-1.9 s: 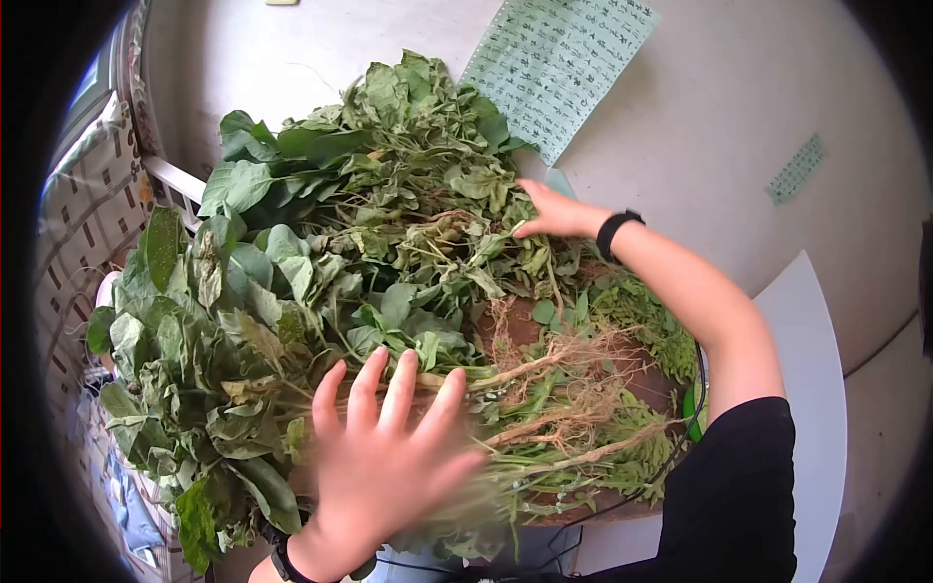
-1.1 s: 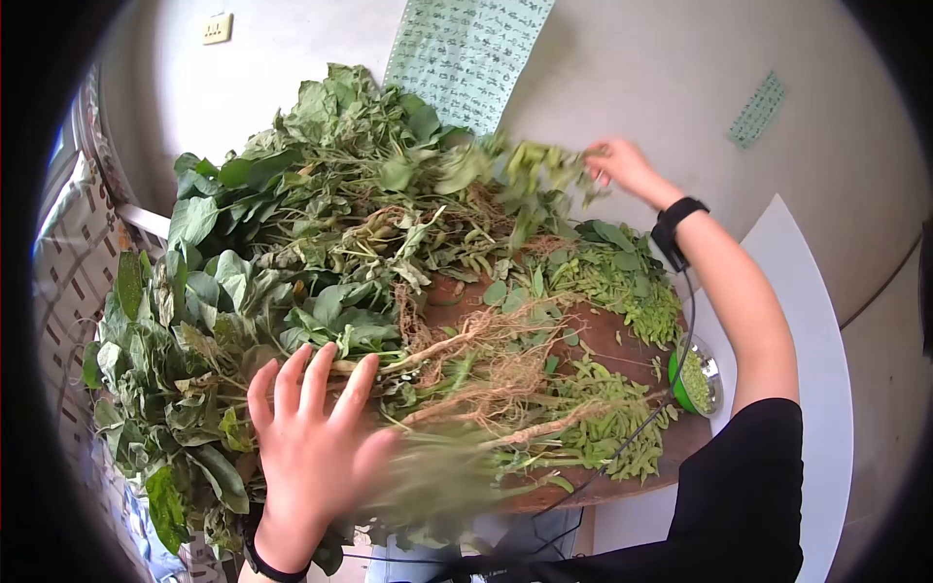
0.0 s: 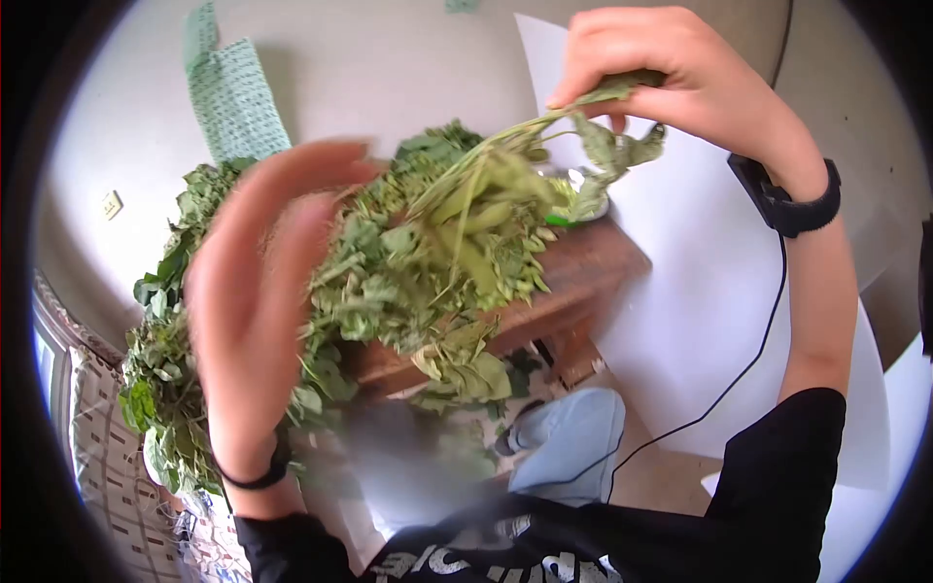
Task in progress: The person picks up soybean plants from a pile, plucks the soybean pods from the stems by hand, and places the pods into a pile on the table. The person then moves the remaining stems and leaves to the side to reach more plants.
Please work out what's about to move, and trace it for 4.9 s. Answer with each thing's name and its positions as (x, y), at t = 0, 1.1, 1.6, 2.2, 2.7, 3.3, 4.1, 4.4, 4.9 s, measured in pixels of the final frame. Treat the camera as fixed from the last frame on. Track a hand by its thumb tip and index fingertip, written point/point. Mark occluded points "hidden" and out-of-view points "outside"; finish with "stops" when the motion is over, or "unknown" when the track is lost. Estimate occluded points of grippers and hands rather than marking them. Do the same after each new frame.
soybean plant with bent brown root: (481, 204) (458, 416) (494, 369) (499, 369) (495, 390) (439, 400) (402, 403) (393, 409) (397, 437)
left hand: (317, 197)/(344, 150) (449, 378)/(459, 382) (455, 355)/(456, 320) (439, 464)/(434, 444) (456, 378)/(450, 349) (425, 372)/(437, 384) (378, 393)/(393, 408) (364, 407)/(380, 415) (346, 430)/(379, 441)
right hand: (607, 101)/(579, 97) (501, 411)/(497, 394) (527, 296)/(516, 295) (537, 322)/(533, 319) (492, 361)/(484, 350) (457, 409)/(459, 398) (704, 416)/(676, 398) (510, 258)/(528, 228) (418, 453)/(406, 428)

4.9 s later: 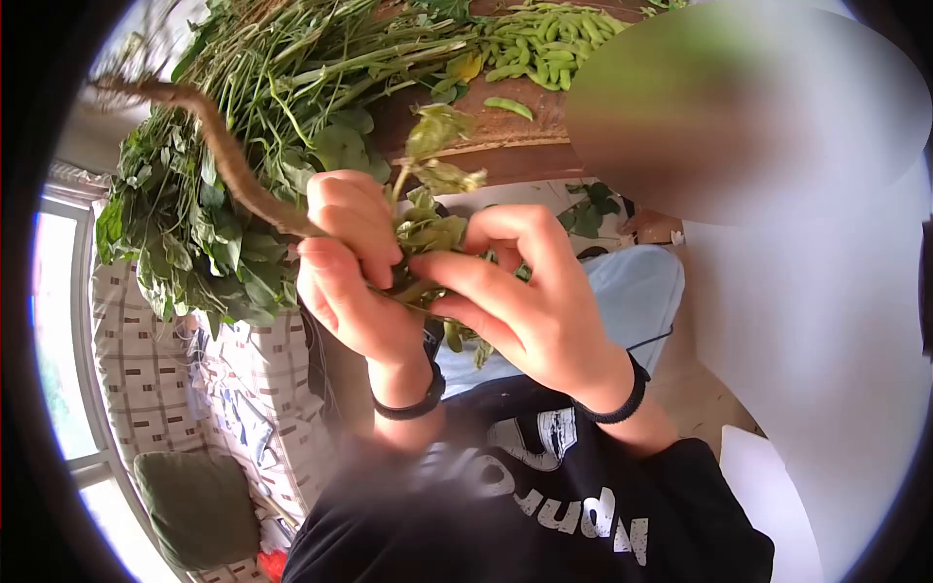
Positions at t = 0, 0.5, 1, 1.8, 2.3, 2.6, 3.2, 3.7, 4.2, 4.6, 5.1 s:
soybean plant with bent brown root: (413, 270) (351, 252) (390, 266) (403, 250) (396, 259) (402, 263) (351, 274) (352, 276) (417, 246) (484, 268) (456, 266)
green soybean pod: hidden hidden hidden hidden hidden hidden hidden (487, 323) (543, 208) (560, 157) hidden
green soybean pod: hidden hidden hidden hidden hidden hidden hidden hidden (495, 218) (534, 207) (448, 188)
left hand: (290, 252)/(375, 272) (173, 253)/(251, 259) (227, 242)/(316, 273) (230, 223)/(304, 250) (221, 245)/(313, 269) (224, 245)/(311, 266) (177, 296)/(261, 304) (196, 246)/(249, 240) (297, 207)/(370, 228) (490, 200)/(512, 195) (422, 197)/(452, 230)
right hand: (448, 302)/(435, 254) (521, 326)/(532, 314) (434, 279)/(469, 237) (661, 111)/(675, 106) (479, 288)/(458, 264) (473, 321)/(483, 300) (434, 212)/(455, 162) (483, 343)/(502, 335) (560, 229)/(558, 205) (600, 155)/(572, 166) (762, 78)/(743, 73)

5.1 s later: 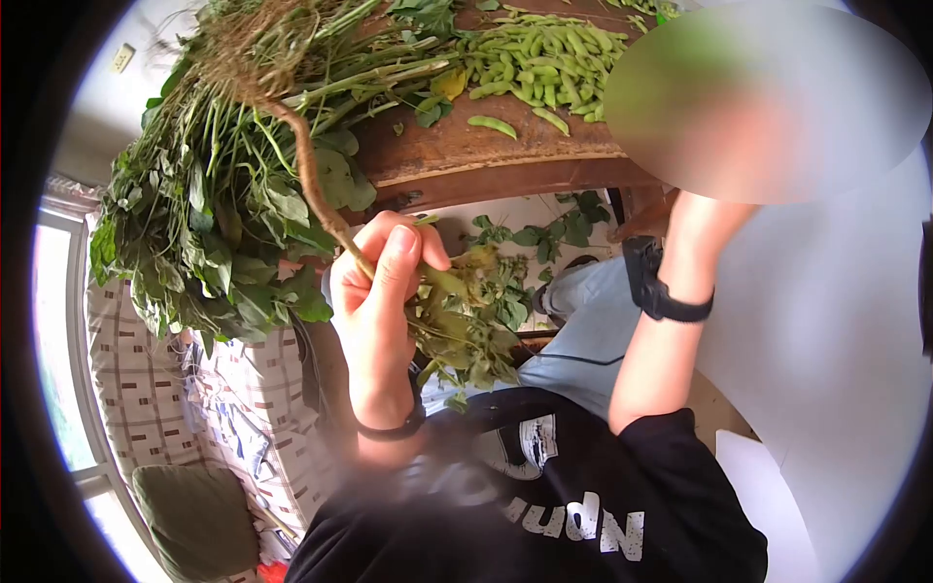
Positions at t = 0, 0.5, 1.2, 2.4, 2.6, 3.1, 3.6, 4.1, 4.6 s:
soybean plant with bent brown root: (437, 299) (429, 324) (431, 285) (350, 322) (365, 330) (378, 297) (378, 314) (365, 339) (338, 336)
left hand: (402, 232)/(433, 263) (465, 287)/(465, 327) (393, 221)/(430, 243) (186, 356)/(197, 287) (203, 357)/(264, 328) (225, 246)/(292, 265) (211, 250)/(287, 269) (206, 277)/(283, 294) (165, 342)/(229, 330)
right hand: (750, 94)/(730, 89) (478, 313)/(495, 289) (589, 6)/outside (441, 306)/(430, 266) (403, 336)/(399, 288) (439, 332)/(434, 317) (656, 52)/(648, 43) (393, 337)/(405, 315) (523, 90)/(540, 74)

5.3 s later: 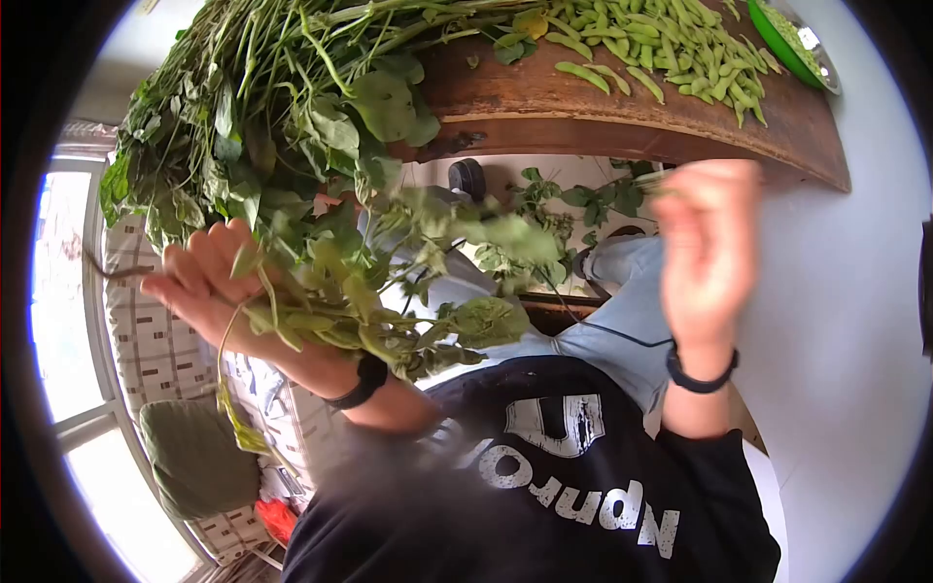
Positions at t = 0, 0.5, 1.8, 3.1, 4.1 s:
soybean plant with bent brown root: (343, 306) (372, 303) (349, 266) (508, 225) (443, 248)
left hand: (142, 286)/(200, 302) (164, 238)/(235, 257) (149, 262)/(228, 225) (397, 116)/(461, 148) (195, 196)/(310, 187)
right hand: (641, 195)/(661, 191) (468, 300)/(449, 257) (432, 299)/(454, 265) (506, 262)/(537, 239) (517, 259)/(544, 232)

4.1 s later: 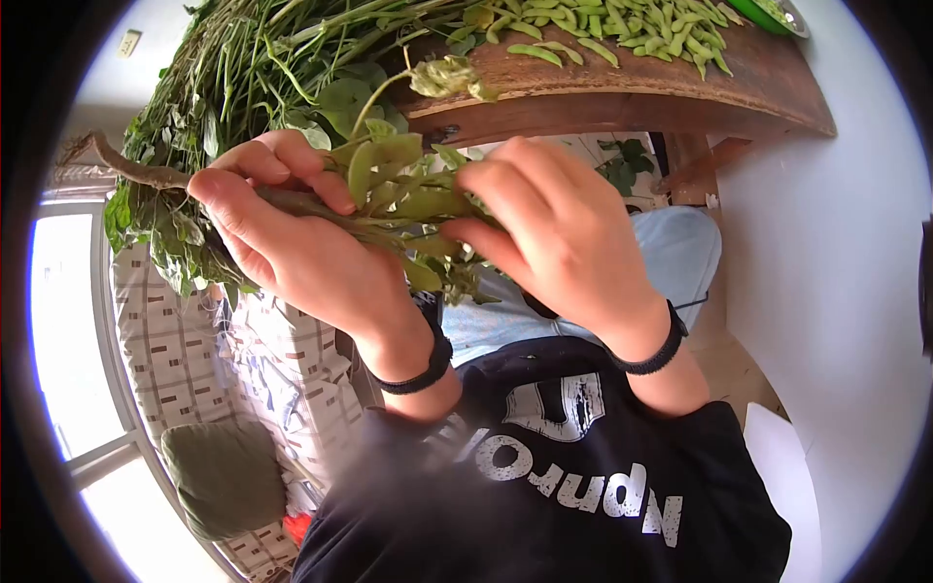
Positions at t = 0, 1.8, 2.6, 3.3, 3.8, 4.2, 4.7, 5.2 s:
soybean plant with bent brown root: (386, 211) (410, 161) (395, 171) (350, 163) (339, 193) (395, 184) (318, 187) (321, 224)
left hand: (182, 189)/(271, 174) (283, 130)/(303, 132) (230, 159)/(277, 147) (177, 183)/(213, 171) (174, 199)/(229, 186) (191, 181)/(232, 182) (161, 206)/(197, 195) (170, 241)/(205, 235)
right hand: (474, 224)/(488, 191) (526, 305)/(536, 290) (450, 237)/(458, 206) unknown

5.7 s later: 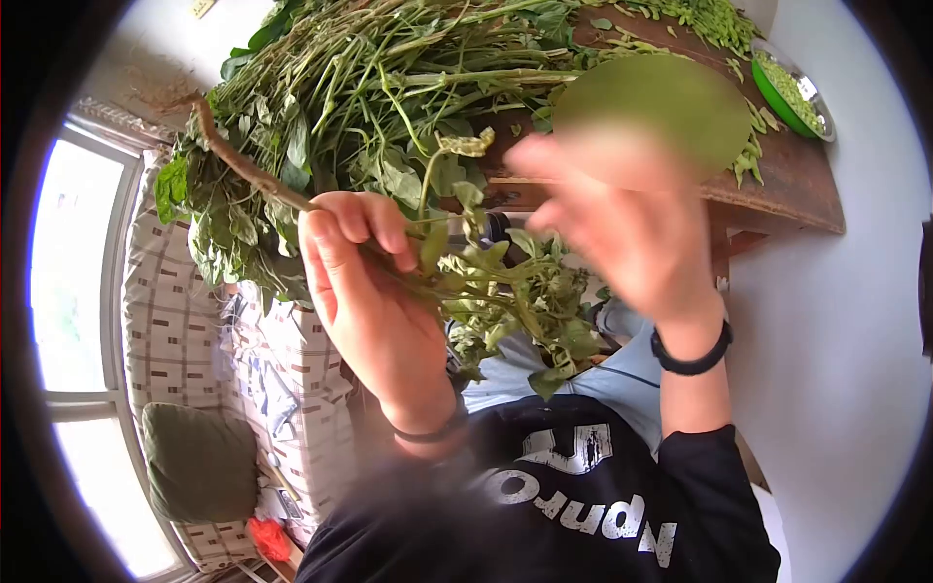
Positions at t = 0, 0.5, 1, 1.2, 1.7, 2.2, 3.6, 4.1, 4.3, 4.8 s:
soybean plant with bent brown root: (445, 284) (486, 308) (409, 297) (436, 308) (473, 340) (400, 314) (512, 313) (445, 302) (485, 325) (476, 357)
green soybean pod: hidden (503, 295) (798, 234) hidden hidden hidden hidden hidden hidden hidden
green soybean pod: hidden hidden hidden hidden (497, 318) (633, 262) hidden hidden hidden hidden
green soybean pod: hidden hidden hidden hidden hidden hidden hidden (727, 336) (762, 173) hidden
left hand: (308, 222)/(355, 227) (379, 214)/(426, 236) (260, 247)/(298, 254) (275, 252)/(316, 267) (288, 267)/(345, 291) (214, 282)/(252, 293) (349, 256)/(397, 294) (252, 272)/(304, 282) (312, 249)/(344, 284) (245, 305)/(268, 340)
right hand: (550, 200)/(545, 154) (510, 301)/(529, 276) (701, 223)/(721, 208) (582, 218)/(597, 187) (502, 338)/(502, 312) (631, 271)/(633, 267) (568, 353)/(584, 335) (705, 333)/(717, 324) (731, 190)/(752, 182) (579, 357)/(567, 321)

